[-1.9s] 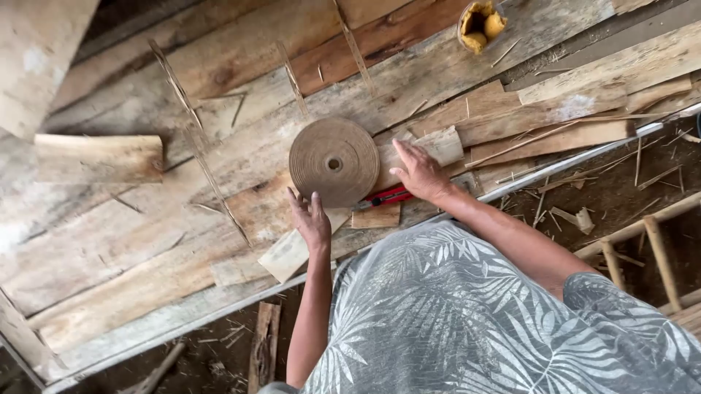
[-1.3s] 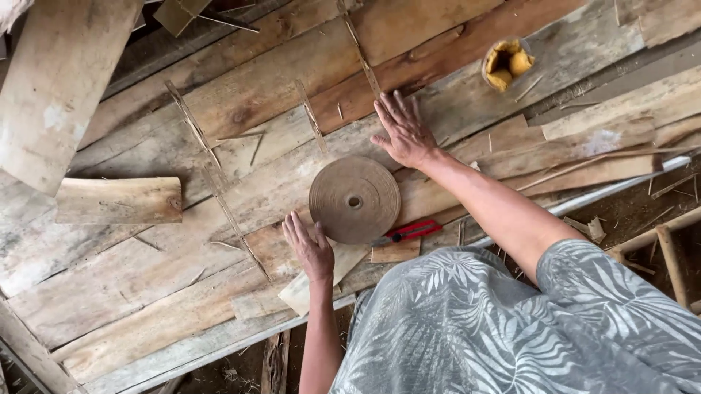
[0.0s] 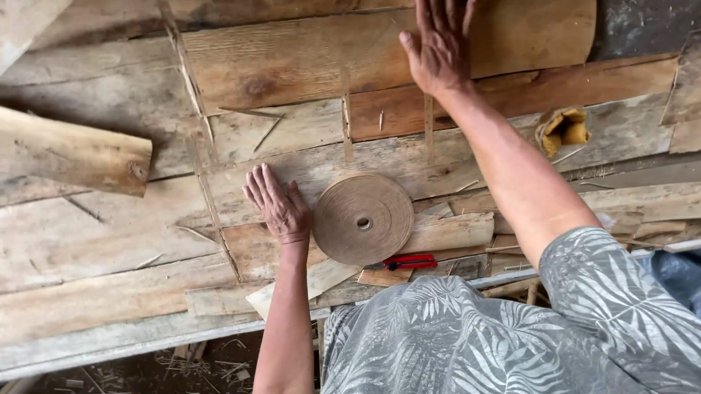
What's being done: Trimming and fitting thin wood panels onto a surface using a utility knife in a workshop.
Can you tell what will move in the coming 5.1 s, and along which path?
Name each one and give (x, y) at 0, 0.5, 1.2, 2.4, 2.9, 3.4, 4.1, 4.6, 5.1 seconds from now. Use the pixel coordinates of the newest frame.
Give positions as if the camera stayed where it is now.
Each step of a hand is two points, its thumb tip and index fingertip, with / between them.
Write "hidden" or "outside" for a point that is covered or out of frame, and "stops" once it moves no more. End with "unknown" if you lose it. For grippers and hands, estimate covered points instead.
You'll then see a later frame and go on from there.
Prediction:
roll of brown paper tape: (363, 220) (363, 220) (363, 220) (363, 220) (363, 220) (363, 220) (350, 225) (329, 225) (325, 214)
short curled veneer piece: (449, 232) (449, 232) (449, 232) (449, 232) (449, 232) (449, 232) (449, 232) (429, 232) (439, 235)
left hand: (290, 182)/(263, 167) (289, 180)/(265, 166) (293, 179)/(264, 164) (267, 126)/(263, 126) (274, 348)/(286, 342) (332, 280)/(306, 259) (311, 239)/(299, 231) (319, 262)/(284, 252) (300, 237)/(280, 236)
right hand: (400, 36)/outside (404, 98)/(425, 54) (406, 156)/(411, 132) (384, 129)/(390, 127) (473, 192)/(471, 194) (447, 252)/(454, 232) (400, 257)/(400, 231) (435, 251)/(445, 216) (451, 251)/(458, 239)

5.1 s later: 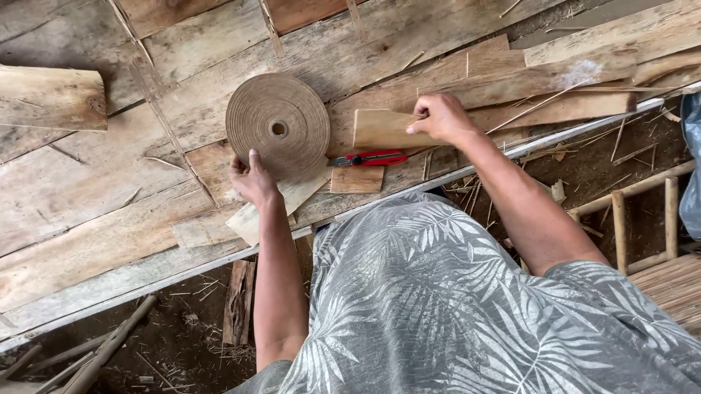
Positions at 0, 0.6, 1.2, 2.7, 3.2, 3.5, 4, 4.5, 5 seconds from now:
short curled veneer piece: (400, 128) (447, 156) (494, 132) (572, 121) (572, 121) (572, 121) (541, 127) (503, 76) (495, 90)
bunch of narrow veneer strips: (583, 63) (583, 63) (583, 63) (625, 43) (648, 22) outside outside (331, 48) (281, 123)
long notched veneer panel: (553, 109) (553, 109) (553, 109) (553, 109) (574, 110) (582, 77) (509, 3) (360, 94) (340, 146)
left hand: (256, 150)/(241, 156) (369, 171)/(370, 146) (402, 159)/(400, 126) (574, 79)/(559, 27) (611, 60)/(602, 30) (623, 26)/(620, 5) outside (374, 149)/(351, 154) (339, 190)/(325, 192)
right hand: (410, 135)/(415, 122) (458, 163)/(456, 150) (518, 132)/(511, 116) (678, 86)/outside (676, 83)/(687, 76) outside (567, 142)/(559, 141) (530, 95)/(520, 70) (517, 102)/(519, 87)

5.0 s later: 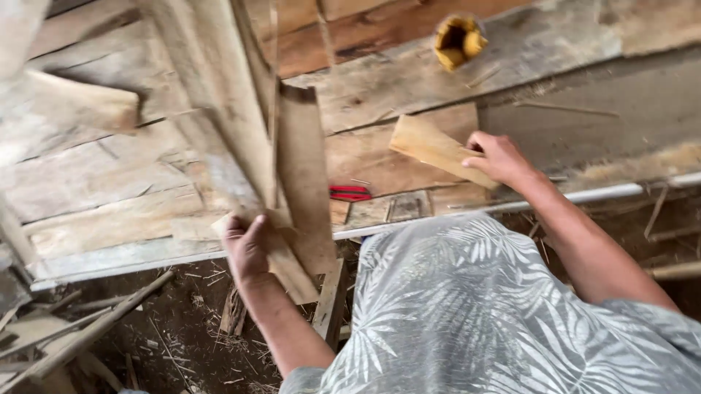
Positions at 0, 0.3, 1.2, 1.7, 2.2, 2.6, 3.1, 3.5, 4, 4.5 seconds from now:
short curled veneer piece: (440, 150) (385, 127) (354, 119) (336, 115) stops
bunch of narrow veneer strips: (225, 153) (219, 158) (198, 177) (200, 174) (217, 163) stops
long notched veneer panel: (301, 175) (291, 151) (256, 69) (444, 67) (418, 94) (377, 129) (370, 132) (431, 76) outside outside
left hand: (266, 215)/(254, 215) (261, 198)/(252, 195) (235, 179)/(233, 185) (238, 179)/(232, 204) (274, 185)/(249, 187) (350, 202)/(350, 190) (358, 191)/(353, 187) (401, 173)/(403, 156) (515, 95)/(492, 73) outside
right hand: (463, 164)/(469, 150) (400, 143)/(401, 123) (389, 137)/(385, 115) (515, 131)/(516, 129) (504, 145)/(488, 139) (450, 165)/(444, 159) (465, 174)/(455, 166) (585, 113)/(578, 106) outside (663, 16)/outside

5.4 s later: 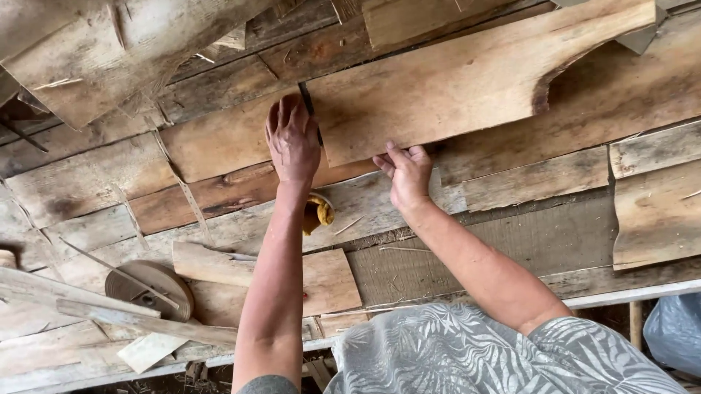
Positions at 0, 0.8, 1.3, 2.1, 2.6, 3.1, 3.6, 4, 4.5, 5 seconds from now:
long notched veneer panel: (460, 88) (436, 104) (423, 113) (421, 119) (416, 117) (422, 120) (438, 111) stops
tan veneer strip with a knot: (427, 16) (427, 16) (427, 16) (427, 16) (427, 16) (427, 16) outside (445, 7) hidden hidden
left hand: (317, 117)/(304, 97) (324, 126)/(310, 99) (326, 126)/(308, 98) (319, 130)/(306, 98) (321, 127)/(307, 96) (323, 125)/(306, 96) (403, 34)/(377, 23) (399, 40)/(396, 46) outside (351, 109)/(320, 74)
right hand: (390, 140)/(397, 143) (450, 141)/(449, 145) (556, 78)/(577, 53) unknown

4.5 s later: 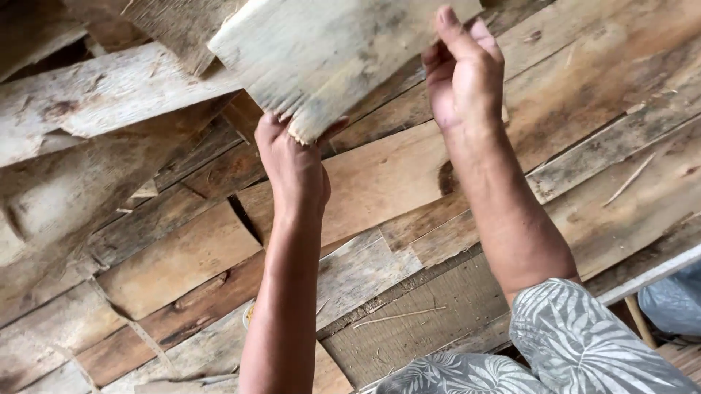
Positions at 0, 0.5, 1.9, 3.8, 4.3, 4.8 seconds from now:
long notched veneer panel: (372, 181) (372, 181) (360, 187) (370, 156) (374, 160) (381, 157)
left hand: (323, 110)/(323, 92) (277, 223)/(236, 204) (242, 227)/(234, 227) (244, 224)/(240, 208) (257, 221)/(256, 219) (266, 220)/(261, 221)

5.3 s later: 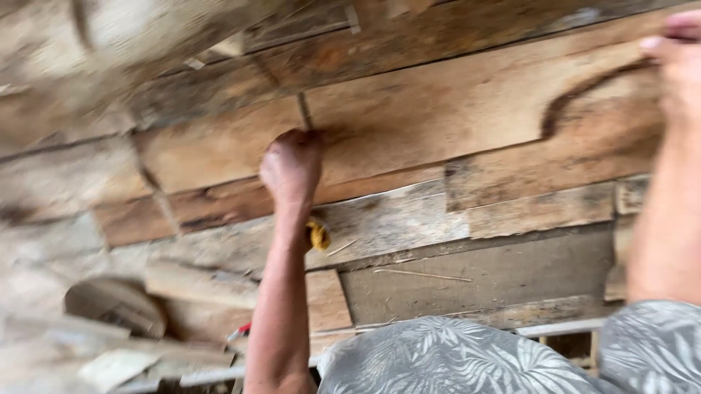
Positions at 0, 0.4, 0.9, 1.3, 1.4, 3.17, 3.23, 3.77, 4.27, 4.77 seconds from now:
long notched veneer panel: (455, 109) (443, 113) (443, 110) (447, 114) (447, 113) (483, 101) (493, 96) (491, 100) (488, 108) (464, 113)
left hand: (314, 139)/(313, 148) (321, 140)/(320, 147) (327, 136)/(314, 144) (320, 143)/(321, 121) (325, 132)/(325, 120) (431, 174)/(393, 98) (426, 174)/(390, 99) (429, 176)/(391, 103) (430, 177)/(397, 102) (416, 171)/(384, 112)
right hand: (640, 43)/(668, 21) (631, 45)/(653, 32) (638, 39)/(647, 33) (629, 41)/(649, 33) (628, 42)/(649, 34) (672, 46)/outside (675, 44)/outside (664, 46)/(675, 45) (641, 43)/(653, 53) (610, 91)/(602, 87)

